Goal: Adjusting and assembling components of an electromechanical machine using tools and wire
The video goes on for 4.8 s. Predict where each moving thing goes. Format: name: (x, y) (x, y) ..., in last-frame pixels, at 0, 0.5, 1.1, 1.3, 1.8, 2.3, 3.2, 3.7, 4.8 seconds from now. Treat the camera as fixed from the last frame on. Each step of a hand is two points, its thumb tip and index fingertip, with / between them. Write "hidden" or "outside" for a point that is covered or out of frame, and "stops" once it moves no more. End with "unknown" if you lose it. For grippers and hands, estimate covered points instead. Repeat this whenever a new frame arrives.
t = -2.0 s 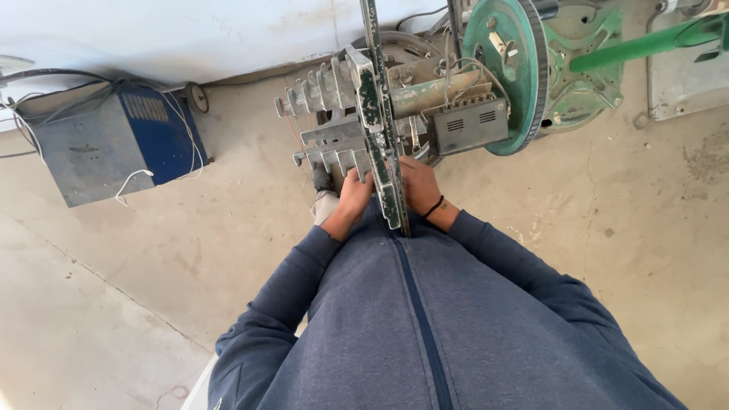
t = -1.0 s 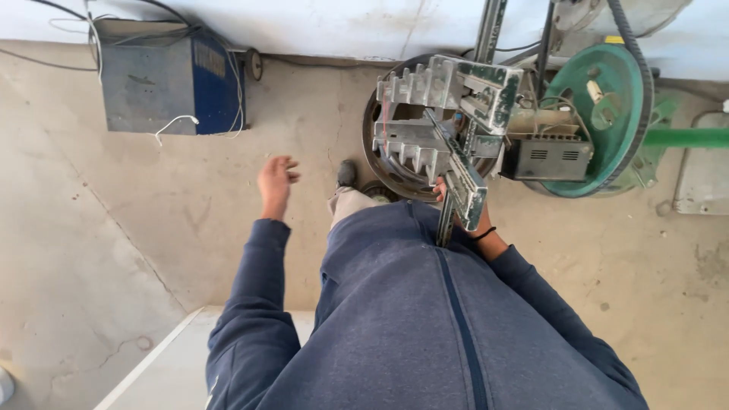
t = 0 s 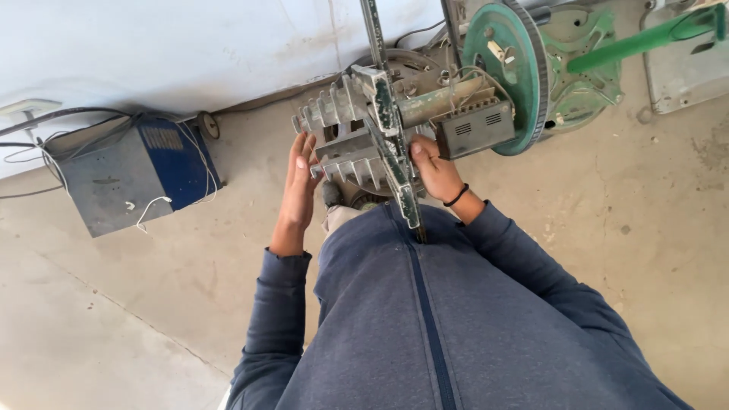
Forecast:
silver ring spanner: hidden hidden (445, 190) (442, 186) (441, 187) (441, 187) (431, 186) (430, 189) (418, 153)
left hand: (294, 158)/(298, 134) (301, 165)/(308, 127) (304, 160)/(309, 127) (305, 161)/(310, 128) (305, 163)/(312, 130) (304, 163)/(311, 131) (304, 161)/(310, 131) (303, 162)/(311, 133) (306, 166)/(308, 154)
right hand: (418, 144)/(415, 164) (456, 140)/(470, 125) (461, 201)/(443, 187) (453, 191)/(433, 180) (453, 195)/(430, 186) (452, 191)/(431, 192) (431, 195)/(448, 220) (424, 216)/(398, 173) (411, 156)/(423, 173)

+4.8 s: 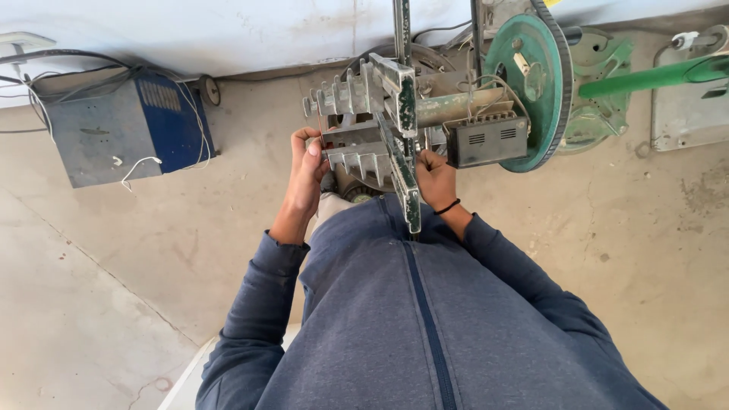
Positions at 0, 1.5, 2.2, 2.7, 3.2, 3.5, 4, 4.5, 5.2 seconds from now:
silver ring spanner: (426, 155) (438, 157) (441, 161) (439, 160) (436, 156) (438, 162) (426, 154) (416, 157) (424, 183)
right hand: (418, 156)/(428, 176) (420, 148)/(418, 143) (424, 150)/(422, 147) (425, 153)/(421, 150) (427, 152)/(422, 152) (447, 172)/(425, 154) (435, 161)/(415, 157) (421, 164)/(414, 154) (411, 192)/(416, 177)

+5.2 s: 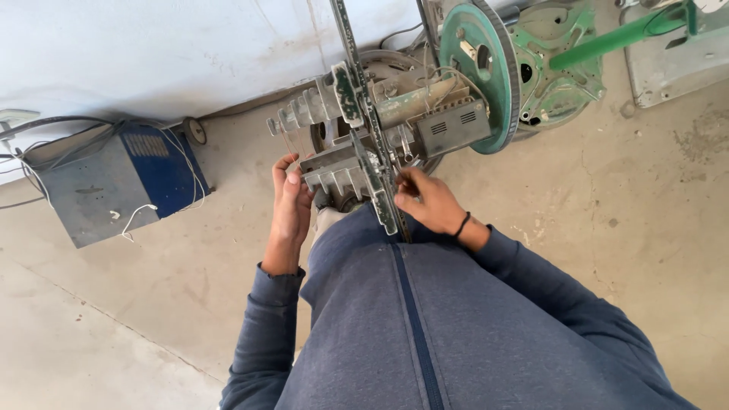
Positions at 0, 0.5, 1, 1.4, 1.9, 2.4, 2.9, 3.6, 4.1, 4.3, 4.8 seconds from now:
silver ring spanner: (406, 182) (419, 193) (432, 202) (428, 198) (430, 198) (425, 199) (427, 196) (430, 192) (412, 182) stops
metal coil-winding frame with stepped formers: (360, 146) (372, 132) (372, 128) (368, 128) (371, 128) (387, 130) (366, 130) (378, 135) (374, 140) (372, 140) (368, 140)
left hand: (292, 174)/(295, 157) (304, 174)/(297, 153) (297, 171)/(305, 156) (299, 165)/(297, 143) (291, 159)/(292, 139) (368, 194)/(369, 184) (380, 247)/(381, 220) (391, 190)/(391, 183) (424, 223)/(416, 204) (428, 228)/(423, 208) (416, 225)/(409, 209)
right hand: (394, 193)/(398, 178) (399, 219)/(421, 213) (415, 208)/(420, 197) (416, 205)/(421, 200) (421, 205)/(424, 194) (428, 189)/(423, 215) (448, 214)/(447, 216) (437, 205)/(423, 195) (417, 195)/(407, 172) (414, 202)/(401, 177) (409, 193)/(399, 174)

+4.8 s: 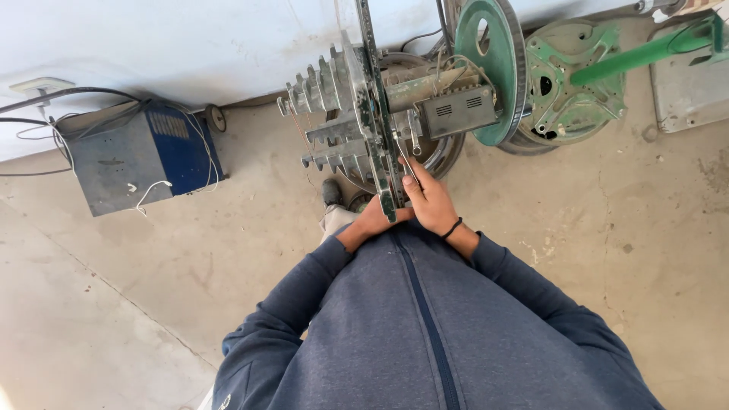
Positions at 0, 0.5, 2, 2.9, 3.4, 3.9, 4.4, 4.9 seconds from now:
silver ring spanner: (408, 163) (430, 163) (445, 167) (428, 169) (450, 169) (416, 156) (409, 160) (412, 161)
left hand: (414, 211)/(410, 196) (411, 206)/(397, 183) (360, 195)/(355, 188) (376, 209)/(378, 216) (369, 192)/(363, 177) (419, 206)/(414, 170) (412, 195)/(410, 185) (413, 198)/(408, 187)
right hand: (408, 173)/(400, 154) (424, 172)/(415, 169) (436, 181)/(433, 174) (428, 182)/(416, 188) (446, 189)/(423, 181) (420, 172)/(411, 156) (408, 184)/(405, 150) (405, 180)/(403, 153)

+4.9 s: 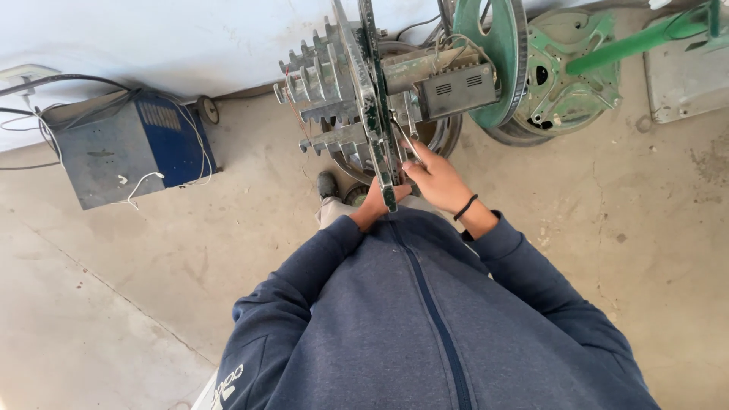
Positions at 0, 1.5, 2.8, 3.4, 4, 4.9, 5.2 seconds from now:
silver ring spanner: (411, 146) (402, 141) (413, 122) (424, 126) (419, 121) (414, 111) (410, 109)
left hand: (411, 185)/(406, 174) (423, 198)/(412, 191) (289, 136)/(303, 109) stops
right hand: (404, 165)/(402, 138) (409, 146)/(400, 136) (400, 117)/(393, 113) (403, 125)/(400, 121) (403, 120)/(397, 119) stops

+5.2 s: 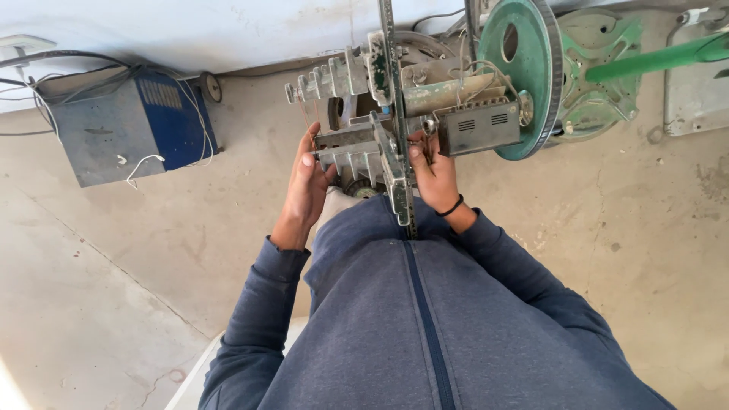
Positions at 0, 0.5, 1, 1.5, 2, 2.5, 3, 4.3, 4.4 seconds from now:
silver ring spanner: (428, 137) (436, 139) (431, 151) (419, 157) (421, 173) (430, 166) (437, 150) (431, 123) (429, 119)

